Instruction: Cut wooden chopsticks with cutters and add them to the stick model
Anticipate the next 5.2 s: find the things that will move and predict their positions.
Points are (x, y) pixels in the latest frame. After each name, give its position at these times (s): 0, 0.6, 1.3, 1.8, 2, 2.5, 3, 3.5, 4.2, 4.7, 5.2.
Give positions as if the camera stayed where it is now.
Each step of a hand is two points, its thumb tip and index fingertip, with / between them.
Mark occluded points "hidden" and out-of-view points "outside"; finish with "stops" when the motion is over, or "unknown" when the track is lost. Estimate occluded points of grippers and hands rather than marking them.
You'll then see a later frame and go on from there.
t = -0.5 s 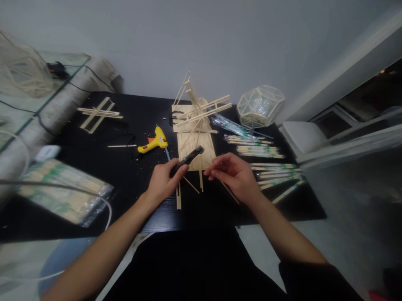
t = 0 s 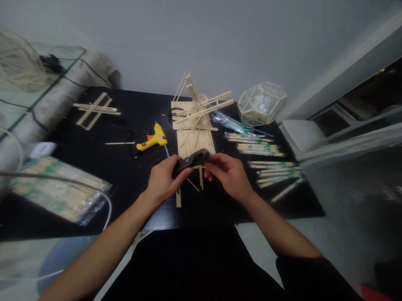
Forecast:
black cutters: (192, 160) (193, 162) (193, 161) (192, 161) (193, 161) (194, 163) (196, 162) (206, 163) (204, 164) (200, 165) (193, 161)
wooden chopstick: (202, 167) (204, 167) (202, 167) hidden hidden hidden hidden hidden hidden (254, 174) hidden
left hand: (189, 168)/(183, 166) (191, 169)/(184, 166) (191, 169)/(184, 169) (190, 169)/(179, 173) (190, 169)/(181, 172) (192, 171)/(183, 173) (194, 169)/(183, 178) (205, 170)/(194, 176) (201, 169)/(188, 175) (201, 172)/(182, 170) (193, 168)/(177, 169)
right hand: (204, 164)/(204, 161) (202, 163)/(204, 165) (201, 161)/(201, 166) (199, 160)/(201, 166) (201, 159)/(202, 170) (203, 162)/(206, 175) (206, 161)/(204, 171) (217, 165)/(213, 171) (217, 167)/(214, 176) (211, 171)/(205, 162) (229, 154)/(222, 154)

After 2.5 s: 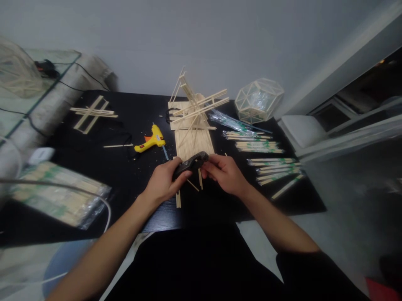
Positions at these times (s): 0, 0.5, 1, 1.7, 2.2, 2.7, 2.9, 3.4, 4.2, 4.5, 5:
black cutters: (192, 163) (195, 162) (204, 163) (203, 163) (199, 164) (192, 161) (194, 162) (190, 159) (164, 151) (152, 147) (198, 147)
wooden chopstick piece: (243, 161) (243, 161) (243, 161) (243, 161) (243, 161) (243, 161) (243, 161) (243, 161) (243, 161) (239, 168) (227, 170)
wooden chopstick: hidden hidden hidden hidden (252, 171) hidden hidden hidden (199, 161) (195, 163) (206, 162)
left hand: (190, 171)/(182, 174) (193, 169)/(182, 178) (204, 169)/(193, 176) (200, 169)/(187, 175) (200, 171)/(181, 171) (192, 168)/(176, 170) (192, 168)/(178, 171) (190, 165)/(181, 171) unknown
right hand: (200, 162)/(204, 175) (204, 160)/(203, 170) (215, 164)/(211, 170) (216, 166)/(213, 175) (210, 170)/(204, 162) (228, 152)/(221, 152) (268, 104)/(269, 95) (245, 137)/(237, 142) (224, 163)/(224, 162) (232, 163)/(231, 158) (215, 165)/(211, 166)

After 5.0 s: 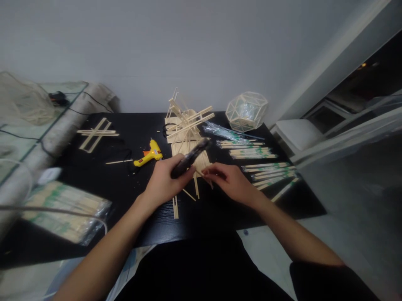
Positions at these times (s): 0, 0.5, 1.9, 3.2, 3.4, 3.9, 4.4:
black cutters: (190, 158) (213, 157) (211, 163) (211, 167) (209, 167) (206, 165) (202, 162)
left hand: (193, 169)/(187, 172) (200, 168)/(203, 164) (204, 172)/(207, 167) (205, 176)/(207, 163) (206, 176)/(208, 164) (210, 176)/(208, 170) (208, 176)/(204, 166)
right hand: (207, 174)/(204, 175) (203, 176)/(201, 174) (203, 178)/(203, 177) stops

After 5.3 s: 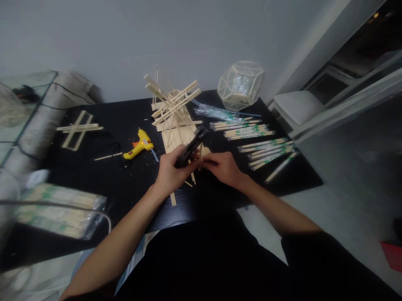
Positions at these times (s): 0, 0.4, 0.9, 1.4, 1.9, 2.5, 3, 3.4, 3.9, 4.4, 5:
black cutters: (191, 148) (177, 147) (190, 159) (190, 160) (189, 161) (175, 151) (177, 155) (183, 156) (180, 157) (183, 159) (185, 162)
wooden chopstick piece: (201, 156) (201, 157) (199, 156) (199, 156) (199, 157) (208, 164) (204, 176) (196, 180) stops
wooden chopstick: hidden hidden hidden hidden hidden hidden hidden (190, 155) (186, 158) (190, 166) (200, 176)
left hand: (202, 162)/(196, 153) (177, 160)/(176, 150) (173, 170)/(177, 155) (172, 170)/(176, 158) (165, 170)/(171, 166) (165, 161)/(164, 155) (170, 162)/(169, 167) (177, 165)/(175, 167) (176, 165)/(170, 174) (178, 167)/(175, 173) (181, 169)/(172, 178)
right hand: (199, 163)/(196, 163) (197, 164)/(196, 165) (198, 162)/(199, 166) (198, 162)/(203, 169) (197, 162)/(199, 167) (202, 160)/(201, 161) (197, 167)/(200, 168) (189, 159)/(189, 162) (188, 159)/(187, 166) (187, 160)/(191, 172) (189, 165)/(189, 167)

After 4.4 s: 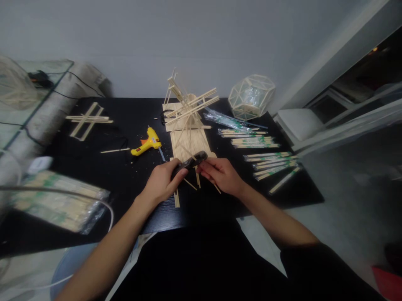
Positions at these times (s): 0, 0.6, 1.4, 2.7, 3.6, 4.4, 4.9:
black cutters: (192, 161) (194, 164) (191, 174) (185, 157) (182, 155) stops
wooden chopstick piece: (215, 185) (215, 185) (215, 185) (215, 185) (215, 185) (215, 185) (200, 187)
wooden chopstick: (201, 169) (209, 180) (212, 185) (236, 170) (219, 166) (201, 171) (199, 177)
left hand: (187, 169)/(182, 174) (189, 171)/(179, 179) (194, 177)/(181, 182) (182, 163)/(173, 175) (180, 160)/(172, 173) stops
right hand: (199, 162)/(200, 175) (201, 168)/(199, 170) (197, 167)/(202, 169) (222, 160)/(229, 167) (207, 166)/(205, 160) (192, 157)/(198, 154) (199, 171)/(204, 167)

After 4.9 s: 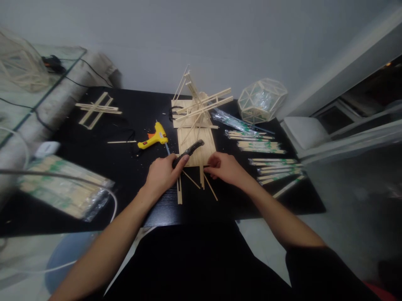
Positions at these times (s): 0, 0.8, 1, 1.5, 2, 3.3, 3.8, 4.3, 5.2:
wooden chopstick piece: (210, 186) (211, 178) (208, 175) (204, 175) (203, 175) hidden hidden (204, 172) (204, 172)
short wooden chopstick piece: (191, 179) (191, 179) (191, 179) (191, 179) (191, 179) (190, 176) (189, 170) (209, 174) (207, 172)
left hand: (186, 157)/(177, 169) (187, 158)/(177, 169) (187, 157)/(177, 169) (188, 158)/(177, 169) (188, 159)/(178, 169) (176, 161)/(174, 161) (175, 161)/(173, 159) (187, 161)/(184, 169) (196, 165)/(194, 172)
right hand: (204, 170)/(209, 166) (212, 175)/(212, 171) (207, 172)/(208, 168) (205, 189)/(206, 176) (202, 187)/(201, 174) (192, 182)/(194, 180) (192, 172)/(193, 175) (206, 164)/(208, 169) (203, 170)/(204, 170)

